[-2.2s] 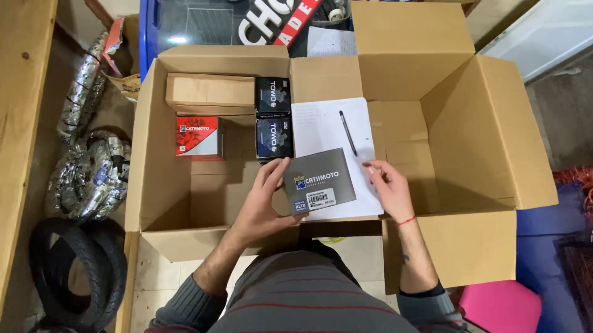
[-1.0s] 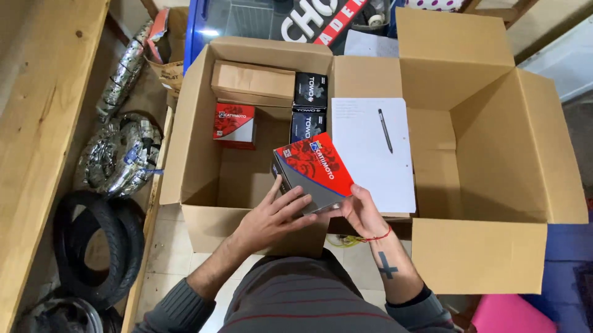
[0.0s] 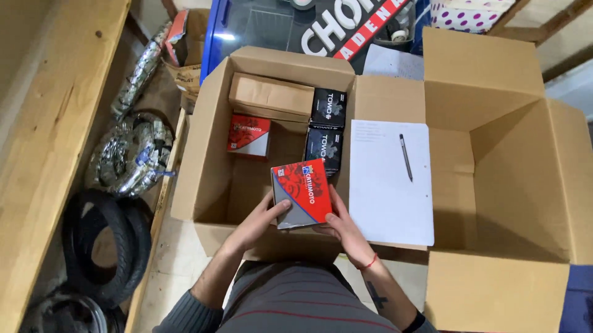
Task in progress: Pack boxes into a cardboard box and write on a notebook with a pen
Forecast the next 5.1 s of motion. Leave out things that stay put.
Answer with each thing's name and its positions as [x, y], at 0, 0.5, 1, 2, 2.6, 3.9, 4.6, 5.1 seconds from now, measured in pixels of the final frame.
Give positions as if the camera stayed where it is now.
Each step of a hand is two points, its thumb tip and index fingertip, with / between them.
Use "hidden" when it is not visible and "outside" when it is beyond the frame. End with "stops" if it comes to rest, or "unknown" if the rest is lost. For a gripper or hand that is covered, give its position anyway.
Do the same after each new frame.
small red and gray Catiimoto box: [302, 194] [261, 165] [276, 152] [292, 140] [287, 139] [288, 141] stops
left hand: [295, 201]/[284, 187] [254, 175]/[232, 155] [252, 155]/[249, 146] [222, 143]/[216, 121] [218, 154]/[211, 126] stops
right hand: [325, 214]/[330, 186] [265, 190]/[280, 190] [293, 159]/[303, 154] [289, 146]/[290, 156] [283, 141]/[287, 155] [287, 143]/[288, 157] [290, 147]/[287, 155] [291, 150]/[287, 156]

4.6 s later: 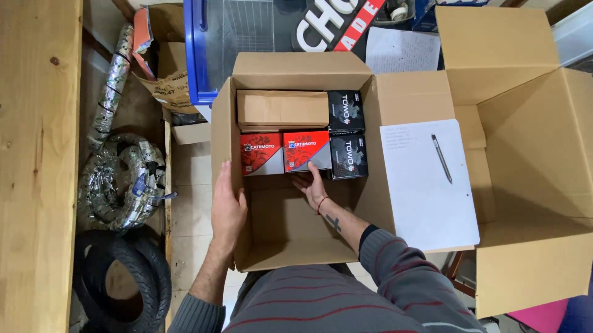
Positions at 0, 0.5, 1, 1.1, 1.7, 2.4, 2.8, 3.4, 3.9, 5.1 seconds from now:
right hand: [310, 160]/[304, 165] [310, 161]/[303, 165] [309, 159]/[302, 164] [308, 160]/[303, 163] [304, 157]/[302, 159] [302, 156]/[305, 163] [304, 157]/[304, 159] [290, 167]/[297, 173] [300, 166]/[289, 144] [312, 209]/[304, 189]

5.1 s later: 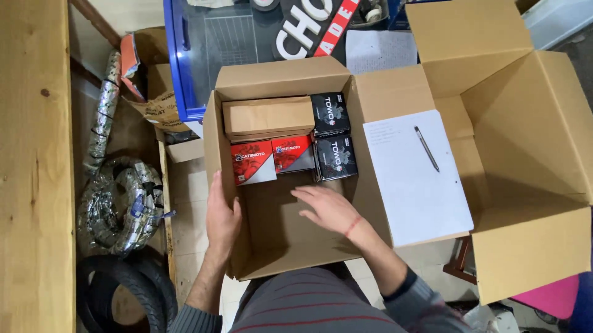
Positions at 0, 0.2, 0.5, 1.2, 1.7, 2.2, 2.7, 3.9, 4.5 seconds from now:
left hand: [236, 201]/[218, 172] [237, 201]/[218, 172] [237, 201]/[218, 171] [239, 196]/[218, 171] [253, 234]/[230, 216] [249, 253]/[238, 242] [224, 281]/[217, 264] outside outside
right hand: [302, 213]/[293, 193] [328, 233]/[321, 217] [337, 251]/[333, 241] [441, 180]/[440, 167] [427, 182]/[428, 166] [362, 241]/[352, 238] [305, 274]/[290, 261] [215, 282]/[218, 268] [172, 245]/[181, 237]

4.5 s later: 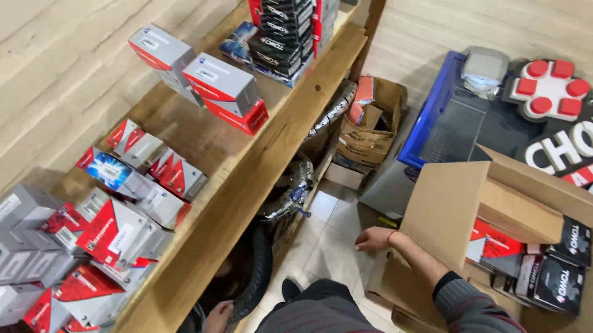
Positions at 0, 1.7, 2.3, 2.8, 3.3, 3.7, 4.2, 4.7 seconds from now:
left hand: [235, 303]/[236, 300] [268, 215]/[276, 223] [300, 181]/[304, 185] [308, 159]/[310, 164] [343, 87]/[345, 88] [376, 23]/[380, 22] outside outside
right hand: [356, 249]/[357, 247] [344, 161]/[344, 163] [358, 126]/[359, 129] [357, 96]/[352, 100] [365, 56]/[358, 59] [379, 21]/[371, 22] outside outside

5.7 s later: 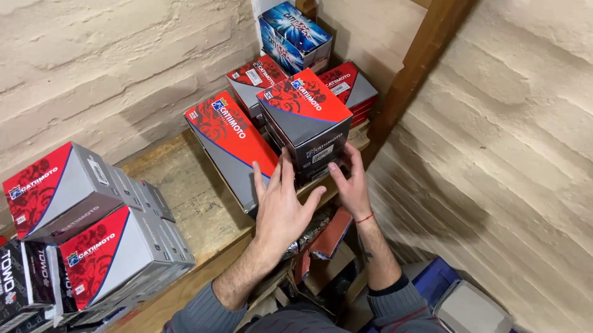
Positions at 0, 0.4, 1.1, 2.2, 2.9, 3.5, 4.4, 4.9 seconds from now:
long red and gray Catiimoto box: [233, 150] [233, 150] [242, 152] [225, 175] [222, 191] [233, 218] [245, 293] [262, 328]
left hand: [329, 188]/[287, 145] [291, 205]/[258, 164] [275, 247]/[243, 221] [253, 280]/[216, 252] [202, 280]/[206, 254] [199, 300]/[204, 278] outside/[187, 323] outside/[204, 332]
right hand: [330, 163]/[343, 141] [347, 179]/[353, 164] [297, 215]/[296, 190] [275, 232]/[269, 216] [278, 231]/[264, 227] [280, 225]/[265, 225] [287, 291]/[260, 270] [300, 324]/[290, 292]

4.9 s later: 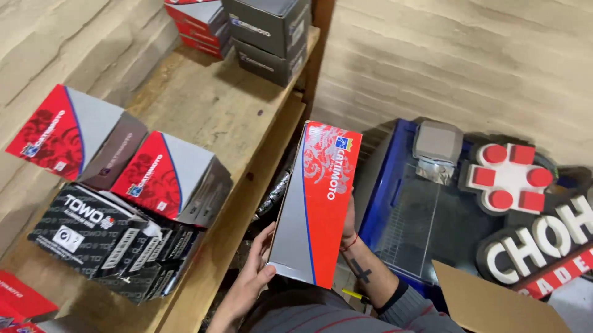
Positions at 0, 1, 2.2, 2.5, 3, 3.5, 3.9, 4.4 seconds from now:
long red and gray Catiimoto box: [315, 203] [276, 313] outside outside outside outside outside outside
left hand: [274, 267]/[275, 225] outside/[234, 318] outside outside outside outside outside outside
right hand: [342, 183]/[320, 172] outside/[318, 288] outside outside outside outside outside outside

